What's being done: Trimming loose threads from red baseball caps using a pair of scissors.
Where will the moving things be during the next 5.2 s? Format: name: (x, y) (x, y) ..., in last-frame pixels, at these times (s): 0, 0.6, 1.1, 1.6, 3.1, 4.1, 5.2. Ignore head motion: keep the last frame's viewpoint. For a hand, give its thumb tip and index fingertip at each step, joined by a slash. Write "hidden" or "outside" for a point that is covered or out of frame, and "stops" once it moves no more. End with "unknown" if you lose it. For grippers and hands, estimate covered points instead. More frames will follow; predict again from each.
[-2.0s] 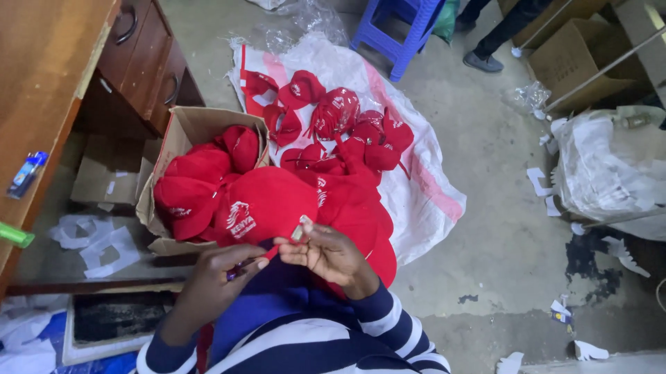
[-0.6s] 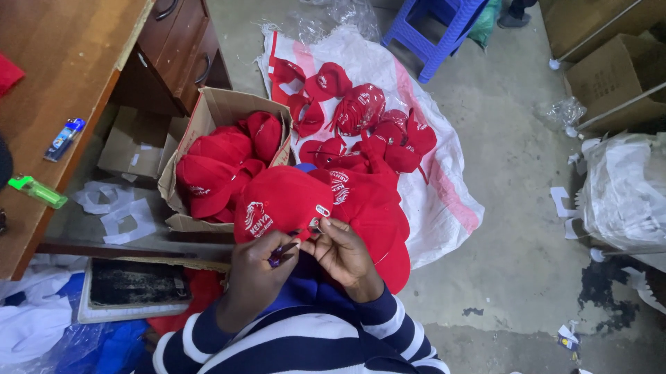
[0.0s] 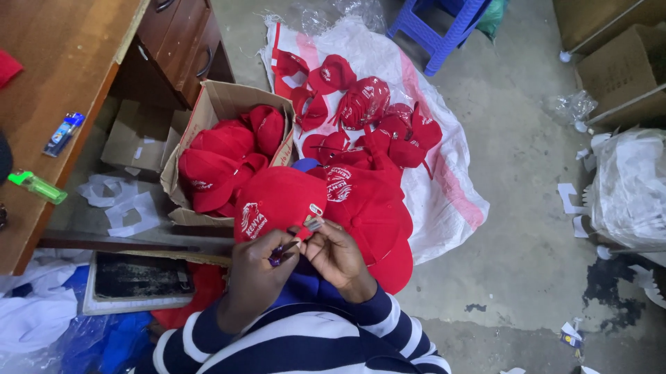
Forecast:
red baseball cap with white logo: (281, 204) (279, 204) (279, 205) (280, 201) (276, 213) (269, 215) (260, 232)
small purple thread snips: (281, 252) (279, 249) (284, 261) (277, 257) (277, 232) (262, 226) (263, 257)
left hand: (297, 247)/(293, 253) (294, 244)/(292, 248) (299, 255)/(298, 251) (282, 257)/(294, 239) (308, 250)/(303, 244) (287, 222)/(279, 232) (296, 252)/(287, 261)
right hand: (316, 221)/(307, 220) (314, 230)/(302, 226) (311, 238)/(304, 228) (311, 230)/(309, 226) (300, 235)/(297, 243) (292, 245)/(291, 225) (297, 231)/(276, 224)

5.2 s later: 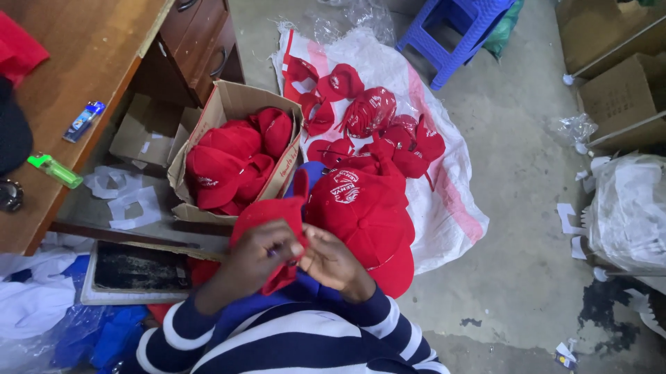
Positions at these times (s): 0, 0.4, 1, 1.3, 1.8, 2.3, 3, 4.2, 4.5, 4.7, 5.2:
red baseball cap with white logo: (271, 226) (280, 234) (290, 196) (325, 194) (347, 192) (342, 191) (331, 192) (264, 207) (260, 206) (234, 179) (266, 135)
small purple thread snips: (273, 250) (246, 254) (262, 251) (280, 250) (294, 249) (306, 241) hidden (184, 203) (182, 208) (152, 204) (244, 180)
left hand: (306, 248)/(295, 257) (273, 246)/(265, 260) (295, 254)/(271, 261) (312, 255)/(291, 262) (323, 243)/(322, 242) (330, 233)/(313, 238) (289, 227)/(293, 228) (194, 187)/(199, 183) (201, 198)/(208, 195) (169, 191)/(180, 201) (257, 177)/(266, 178)
right hand: (306, 229)/(286, 221) (297, 264)/(283, 236) (297, 246)/(309, 252) (317, 260)/(328, 246) (334, 247)/(348, 245) (322, 249)/(335, 222) (326, 246)/(338, 221) (305, 256)/(326, 196) (286, 245)/(299, 245) (298, 244)/(317, 195) (407, 241)/(406, 230)

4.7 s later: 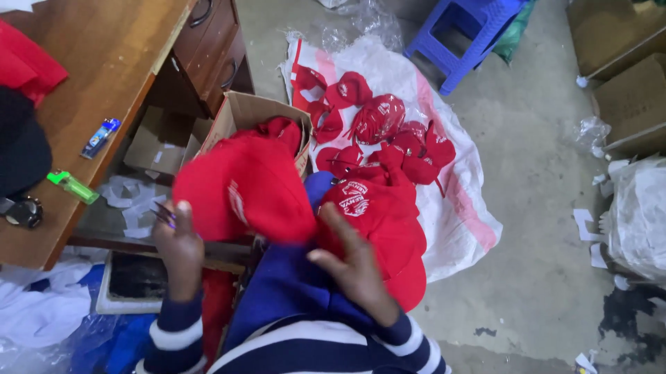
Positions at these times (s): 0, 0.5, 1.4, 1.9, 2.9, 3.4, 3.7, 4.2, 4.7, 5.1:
red baseball cap with white logo: (245, 190) (273, 145) stops
red baseball cap with white logo: (378, 231) (368, 236) (379, 264) (353, 227) (358, 203) (369, 215) (383, 209) (366, 215) stops
small purple thread snips: (165, 216) (254, 189) (338, 240) (283, 203) (269, 188) (301, 206) (320, 217) (354, 236) (362, 247) (362, 254)
left hand: (181, 203)/(192, 212) (267, 186)/(276, 186) (359, 270)/(350, 229) (301, 191)/(291, 191) (284, 185)/(287, 185) (318, 211)/(328, 192) (345, 213)/(364, 191) (363, 251)/(357, 206) (358, 259)/(362, 235) (364, 262)/(371, 244)
right hand: (309, 256)/(328, 206) (420, 252)/(418, 240) (422, 261)/(427, 266) (380, 272)/(367, 239) (436, 207)/(408, 191) (427, 220)/(402, 212) (461, 244)/(421, 202) (420, 229)/(379, 204) (396, 230)/(377, 225) (402, 233)/(376, 225)

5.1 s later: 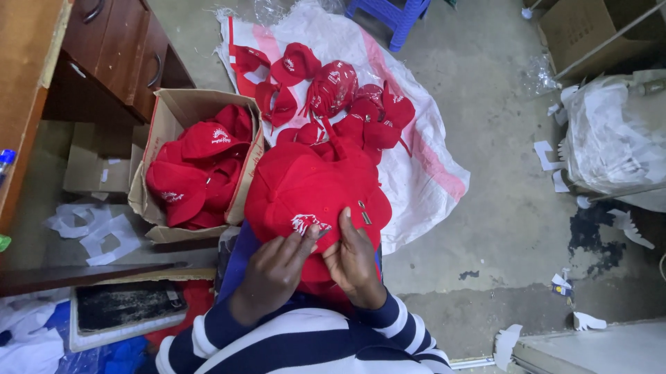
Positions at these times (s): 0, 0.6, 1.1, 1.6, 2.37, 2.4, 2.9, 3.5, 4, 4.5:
red baseball cap with white logo: (309, 197) (309, 199) (309, 198) (308, 199) (309, 198) (309, 198) (307, 196) (305, 195) (308, 193) (294, 157)
small purple thread snips: (310, 240) (305, 238) (306, 235) (309, 232) (294, 236) (293, 238) (287, 248) (289, 246) (292, 236) (315, 219)
left hand: (315, 247)/(316, 228) (303, 246)/(300, 224) (302, 244)/(301, 223) (306, 241)/(310, 222) (294, 246)/(299, 225) (292, 246)/(299, 227) (291, 251)/(291, 231) (300, 250)/(296, 233) (300, 242)/(302, 230) (306, 213)/(316, 202)
right hand: (349, 209)/(322, 206) (347, 213)/(322, 206) (346, 212)/(323, 205) (343, 213)/(321, 204) (337, 217)/(329, 243) (338, 215)/(329, 241) (343, 208)/(328, 225) (342, 210)/(327, 227) (342, 211)/(337, 227) (329, 141)/(299, 144)

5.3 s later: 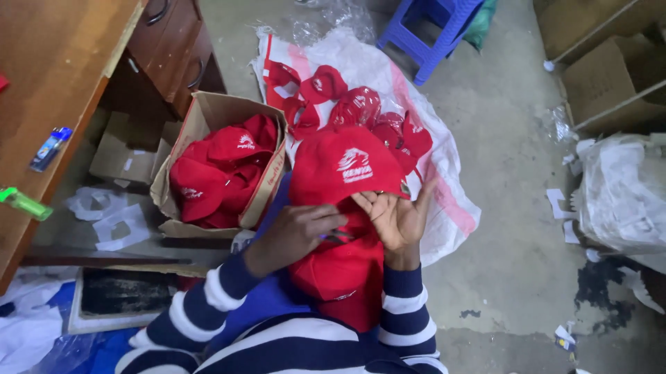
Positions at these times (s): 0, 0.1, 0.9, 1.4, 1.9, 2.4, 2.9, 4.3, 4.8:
red baseball cap with white logo: (341, 169) (343, 174) (318, 179) (315, 180) (319, 185) (316, 182) (316, 182) (314, 187) (314, 188)
small purple thread snips: (335, 236) (318, 241) (311, 233) (303, 236) (307, 253) (291, 244) (296, 243) (298, 244) (299, 249)
left hand: (333, 232)/(340, 224) (326, 244)/(335, 236) (333, 227)/(324, 221) (336, 226)/(322, 221) (332, 241)/(340, 242) (320, 233)/(320, 229) (313, 232)/(307, 243) (318, 229)/(316, 236) (331, 244)/(324, 245)
right hand: (438, 179)/(385, 158) (414, 180)/(388, 175) (342, 220)/(349, 213) (336, 219)/(342, 213) (338, 218)/(340, 214) (343, 215)/(344, 204) (339, 216)/(344, 205) (331, 221)/(337, 221) (333, 224)/(339, 228)

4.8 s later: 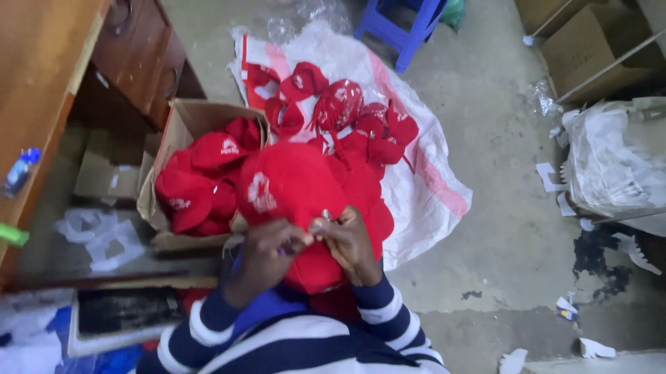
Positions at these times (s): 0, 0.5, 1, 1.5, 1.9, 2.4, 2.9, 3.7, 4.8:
red baseball cap with white logo: (291, 187) (295, 186) (290, 187) (288, 187) (297, 181) (316, 188) (341, 187) (333, 177) (198, 169)
small purple thread snips: (281, 249) (279, 247) (294, 248) (295, 249) (276, 246) (282, 248) (284, 240) (276, 242) hidden
left hand: (312, 241)/(306, 243) (307, 238)/(305, 239) (305, 248)/(312, 234) (316, 243)/(318, 238) (300, 239)/(290, 240) (296, 250)/(288, 253) (314, 232)/(302, 229) (300, 224)/(289, 223) (156, 209)/(159, 207)
right hand: (316, 221)/(322, 225) (317, 222)/(324, 220) (308, 231)/(316, 224) (308, 225)/(320, 220) (322, 238)/(322, 228) (309, 253)/(321, 237) (313, 241)/(329, 217) (314, 227)/(323, 240) (373, 215)/(366, 208)

